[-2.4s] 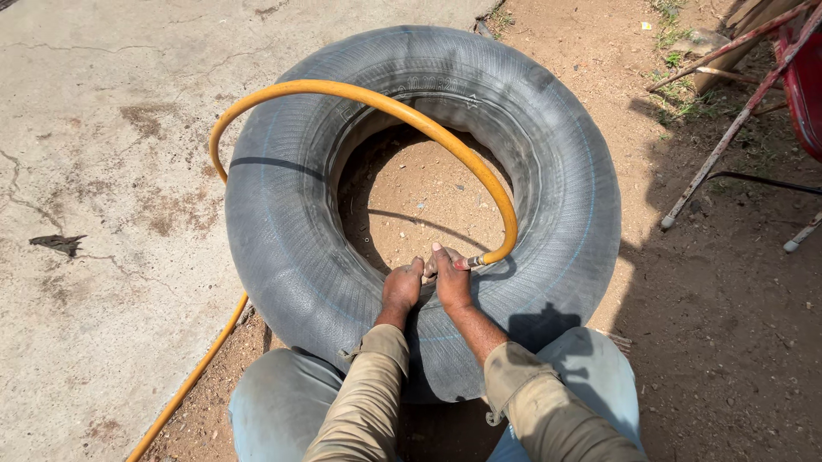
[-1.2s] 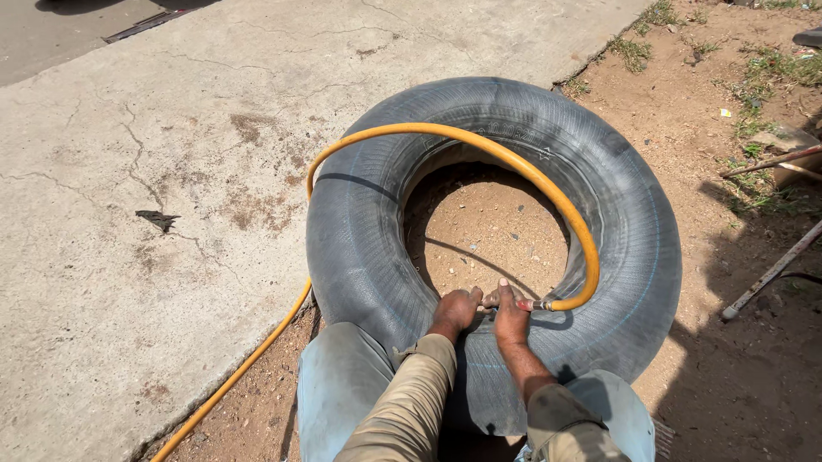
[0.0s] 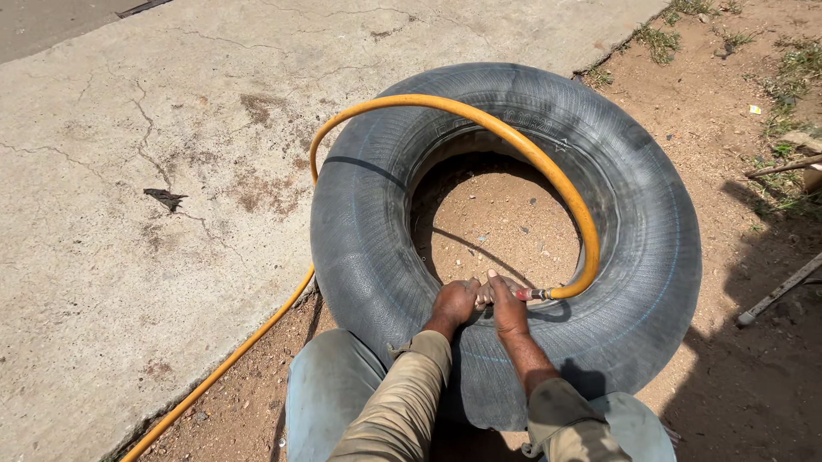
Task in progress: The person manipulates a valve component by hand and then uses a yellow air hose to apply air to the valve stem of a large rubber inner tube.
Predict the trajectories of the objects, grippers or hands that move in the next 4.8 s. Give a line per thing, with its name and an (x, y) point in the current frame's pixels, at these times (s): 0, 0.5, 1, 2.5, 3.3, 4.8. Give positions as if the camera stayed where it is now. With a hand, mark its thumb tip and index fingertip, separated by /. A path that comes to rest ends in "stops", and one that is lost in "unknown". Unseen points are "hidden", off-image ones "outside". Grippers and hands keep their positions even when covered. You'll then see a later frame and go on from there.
yellow air hose with inflator nozzle: (475, 114) (472, 114) (465, 116) (488, 103) (489, 104) (495, 110)

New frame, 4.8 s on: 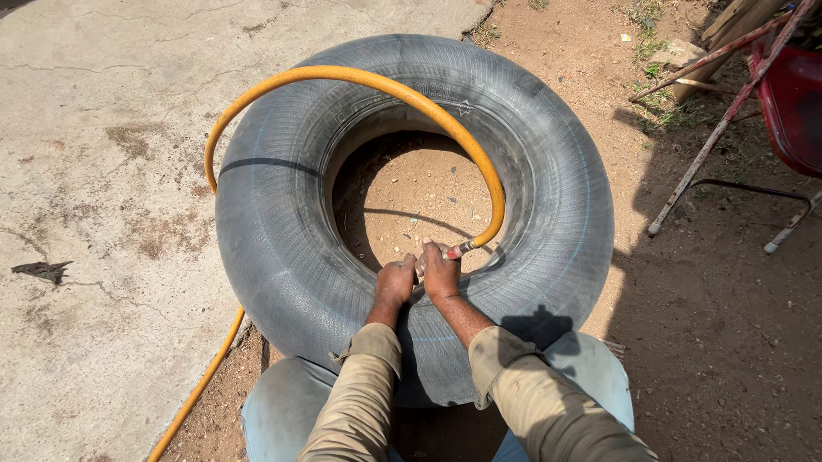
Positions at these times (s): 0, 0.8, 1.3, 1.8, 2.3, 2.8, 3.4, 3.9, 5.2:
yellow air hose with inflator nozzle: (392, 87) (381, 85) (382, 83) (384, 77) (380, 69) (375, 73) (370, 76) (370, 67) (362, 68)

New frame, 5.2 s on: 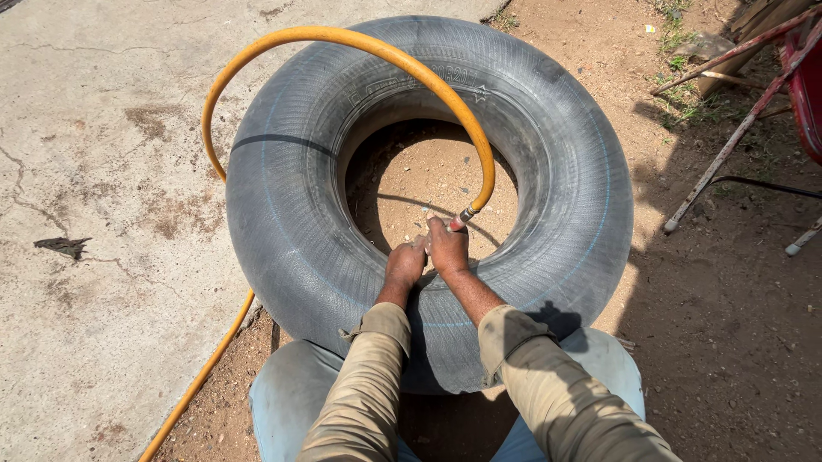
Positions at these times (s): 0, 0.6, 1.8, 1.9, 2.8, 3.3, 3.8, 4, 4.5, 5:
yellow air hose with inflator nozzle: (381, 49) (381, 45) (400, 37) (399, 33) (447, 56) stops
right hand: (430, 218)/(433, 238) (429, 216)/(430, 239) (443, 213)/(448, 233) (446, 211)/(450, 230) (437, 210)/(437, 231) stops

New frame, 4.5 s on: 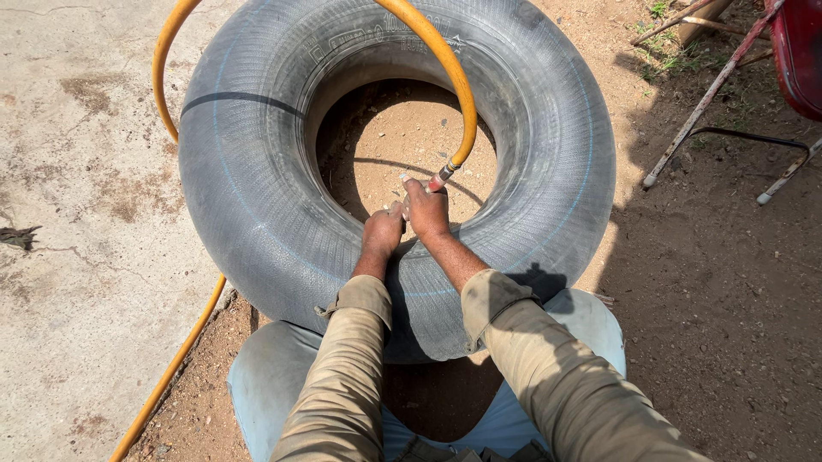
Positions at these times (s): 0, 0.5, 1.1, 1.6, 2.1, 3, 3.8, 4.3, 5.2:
yellow air hose with inflator nozzle: (403, 10) (406, 10) (403, 13) (406, 13) (403, 11) (448, 46) (363, 89) (352, 76) (446, 127)
left hand: (398, 201)/(398, 224) (398, 201)/(399, 221) (399, 200)/(399, 221) (399, 201)/(398, 222) (398, 199)/(399, 221) (370, 181)/(394, 195) (388, 235)/(390, 219) (463, 291)/(428, 246) (449, 278)/(441, 238)
right hand: (405, 180)/(409, 203) (407, 180)/(413, 204) (408, 179)/(414, 204) (408, 181)/(414, 204) (408, 180)/(412, 203) (432, 181)/(434, 205) (408, 271)/(410, 264) (497, 214)/(503, 215) (476, 225)/(481, 225)

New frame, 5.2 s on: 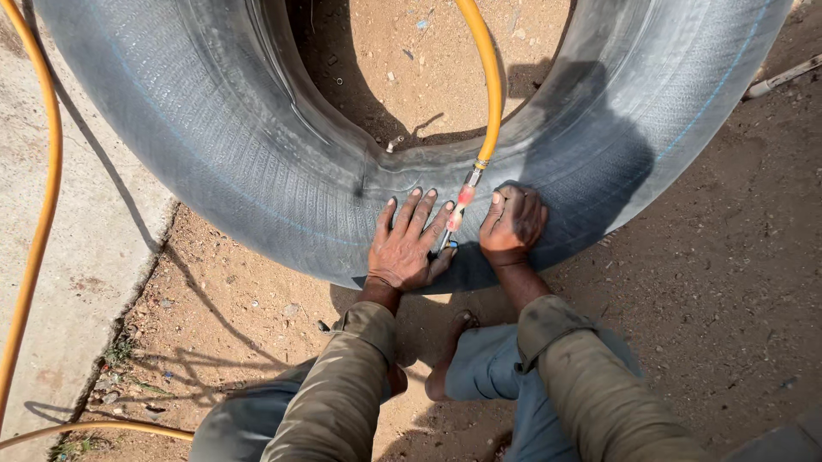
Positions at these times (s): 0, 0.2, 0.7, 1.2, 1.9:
yellow air hose with inflator nozzle: (480, 32) (477, 68) (465, 138) (456, 139) (331, 184)
left hand: (449, 253)/(448, 204) (454, 248)/(448, 202) (420, 236)/(388, 159) (438, 236)/(382, 190) (398, 334)/(387, 331)
right hand: (496, 192)/(503, 192) (494, 188)/(500, 189) (483, 218)/(489, 217) (471, 230)/(476, 227) outside

